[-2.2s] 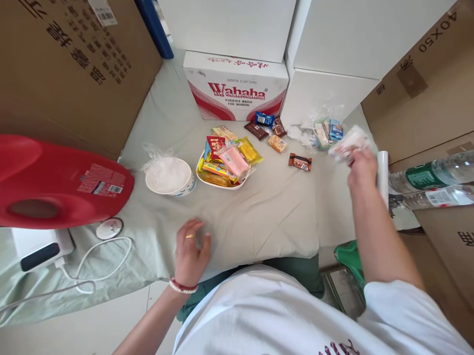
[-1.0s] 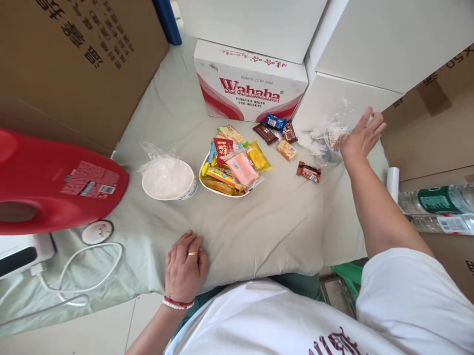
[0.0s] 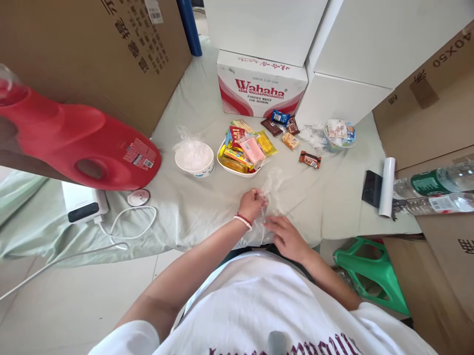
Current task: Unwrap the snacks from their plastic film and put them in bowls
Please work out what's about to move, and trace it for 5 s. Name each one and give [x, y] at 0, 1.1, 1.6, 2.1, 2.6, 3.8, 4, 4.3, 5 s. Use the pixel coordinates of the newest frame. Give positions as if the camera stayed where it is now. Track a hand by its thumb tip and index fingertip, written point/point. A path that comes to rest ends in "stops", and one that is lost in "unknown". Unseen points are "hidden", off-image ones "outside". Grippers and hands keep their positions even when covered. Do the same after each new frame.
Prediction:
pale orange biscuit packet: [290, 141] [290, 141] [290, 141] [287, 141] [293, 183] [265, 203] [265, 203] [265, 203] [260, 202]
left hand: [267, 197]/[265, 195] [234, 190]/[230, 191] [251, 204]/[249, 186] [252, 206]/[249, 186] [255, 207]/[250, 186] [240, 222]/[242, 218] [237, 203]/[239, 207] [241, 196]/[234, 187] [242, 196]/[245, 195]
right hand: [279, 232]/[265, 224] [294, 191]/[292, 199] [305, 191]/[304, 194] [287, 147]/[292, 141] [294, 191]/[295, 177] [285, 225]/[278, 225] [288, 199]/[284, 200] [271, 178]/[272, 171] [262, 215]/[254, 215]

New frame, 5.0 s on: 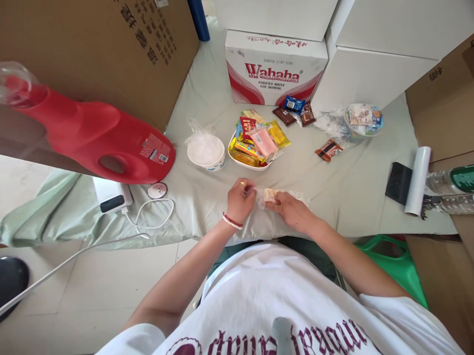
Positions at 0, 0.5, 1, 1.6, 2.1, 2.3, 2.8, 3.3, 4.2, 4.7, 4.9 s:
clear plastic film sheet: [276, 200] [285, 199] [264, 191] [325, 152] [372, 118] [371, 118] [376, 121] stops
pale orange biscuit packet: [272, 196] [272, 195] [264, 191] [324, 153] [371, 118] [371, 118] [376, 121] stops
clear plastic film sheet: [334, 126] [334, 126] [334, 126] [334, 126] [334, 126] [334, 126] [334, 126] [320, 147] [287, 200] [285, 211] [281, 207]
left hand: [253, 190]/[256, 190] [274, 211]/[282, 197] [265, 214]/[272, 209] [245, 214]/[249, 209] [245, 213]/[250, 208] [245, 214]/[250, 208] [245, 215]/[251, 210] [245, 215]/[249, 213] [259, 185]/[255, 190] [250, 186]/[245, 190] [258, 185]/[253, 189]
right hand: [273, 209]/[265, 209] [298, 203]/[299, 197] [264, 190]/[265, 191] [326, 158]/[321, 153] [385, 112]/[386, 106] [383, 117]/[381, 113] [393, 118]/[389, 116] unknown

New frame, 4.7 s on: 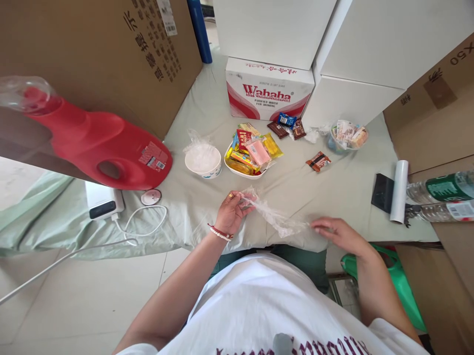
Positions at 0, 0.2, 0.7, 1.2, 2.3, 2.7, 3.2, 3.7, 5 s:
clear plastic film sheet: [278, 217] [273, 213] [277, 199] [275, 204] [284, 208] [330, 207] [284, 199] [287, 207] [272, 198]
left hand: [244, 193]/[239, 197] [252, 192]/[247, 196] [275, 203]/[271, 203] [263, 203]/[247, 205] [266, 199]/[257, 204] [263, 201]/[256, 200] [265, 206]/[266, 206] [270, 209]/[273, 197] [238, 201]/[234, 209]
right hand: [317, 230]/[312, 228] [302, 210]/[299, 201] [277, 203]/[272, 202] [293, 195]/[291, 201] [306, 195]/[303, 202] [363, 187]/[358, 182] [272, 216]/[263, 209] [287, 245]/[275, 235] [264, 219]/[268, 198]

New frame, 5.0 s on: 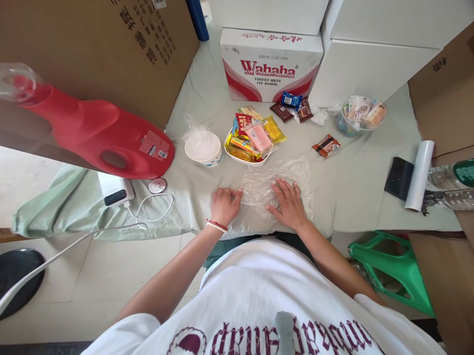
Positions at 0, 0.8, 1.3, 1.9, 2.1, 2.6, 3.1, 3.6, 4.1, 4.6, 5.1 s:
clear plastic film sheet: [276, 185] [277, 189] [276, 191] [276, 191] [276, 189] [280, 193] [286, 196] [285, 194] [280, 199] [275, 202] [271, 196]
left hand: [240, 189]/[237, 196] [247, 206]/[254, 202] [234, 220]/[244, 217] [238, 216]/[242, 220] [246, 217]/[249, 208] [249, 186]/[243, 181] [273, 184]/[268, 179] [260, 176]/[262, 175] [255, 215]/[261, 211] [252, 209]/[257, 197] [254, 201]/[251, 183]
right hand: [267, 206]/[271, 186] [269, 204]/[271, 186] [269, 202]/[272, 185] [269, 202]/[270, 185] [267, 204]/[269, 185] [265, 206]/[269, 186] [266, 208]/[267, 192] [267, 210]/[266, 194] [267, 210]/[266, 191] [271, 200]/[269, 185] [281, 206]/[283, 185]

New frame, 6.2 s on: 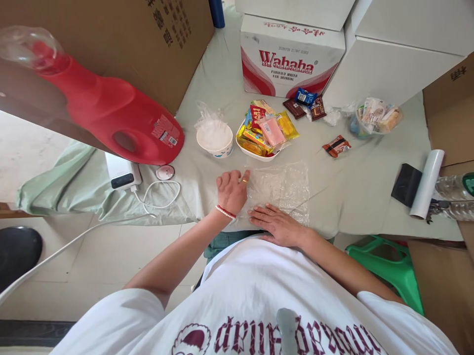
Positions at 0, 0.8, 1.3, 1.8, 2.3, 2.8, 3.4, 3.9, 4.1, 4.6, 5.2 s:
dark brown chocolate packet: [318, 108] [318, 108] [318, 105] [298, 105] [293, 119] [331, 168] [274, 195] [275, 193] [274, 193] [282, 196] [299, 186]
dark brown chocolate packet: [294, 108] [294, 108] [294, 108] [294, 108] [289, 120] [328, 169] [272, 197] [273, 194] [271, 194] [279, 197] [296, 186]
left hand: [244, 183]/[249, 172] [261, 188]/[258, 168] [260, 188]/[256, 168] [260, 188]/[257, 168] [260, 187]/[256, 168] [262, 187]/[257, 168] [261, 187]/[257, 168] [258, 188]/[255, 170] [257, 187]/[256, 170] [257, 188]/[255, 172] [262, 195]/[251, 171]
right hand: [259, 239]/[246, 223] [306, 160]/[301, 161] [317, 112]/[322, 108] [299, 106]/[299, 108] [294, 123]/[298, 118] [332, 174]/[334, 162] [276, 200]/[273, 185] [281, 198]/[276, 193] [279, 190]/[273, 188] [285, 202]/[279, 188] [293, 197]/[294, 179]

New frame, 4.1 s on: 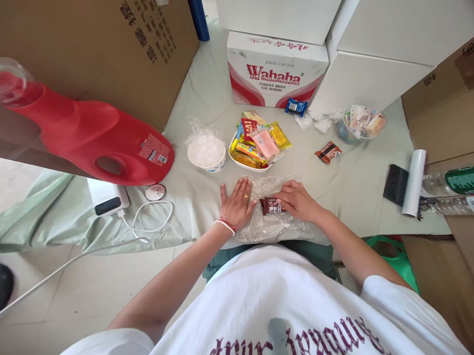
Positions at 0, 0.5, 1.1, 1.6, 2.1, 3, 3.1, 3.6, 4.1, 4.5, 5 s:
clear plastic film sheet: [276, 209] [276, 209] [276, 209] [276, 209] [276, 209] [271, 205] [270, 206] [267, 198] stops
dark brown chocolate packet: [272, 205] [280, 206] [296, 197] [265, 207] [266, 207] [270, 209] stops
dark brown chocolate packet: [270, 206] [278, 207] [294, 196] [263, 208] [264, 208] [268, 210] stops
left hand: [254, 200]/[252, 182] [254, 201]/[251, 183] [260, 207]/[247, 183] [253, 202]/[247, 182] [252, 202]/[247, 182] [229, 230]/[248, 219] [226, 242]/[248, 224] [232, 198]/[230, 195] [262, 226]/[274, 212] [263, 219]/[275, 207] [265, 217]/[274, 207]
right hand: [277, 201]/[270, 199] [283, 212]/[277, 198] [292, 208]/[291, 189] [264, 217]/[262, 197] [267, 216]/[265, 201] [292, 233]/[285, 235] [291, 228]/[285, 229] [292, 196]/[287, 197] [267, 188]/[262, 181] [263, 199]/[258, 191] [267, 177]/[267, 175]

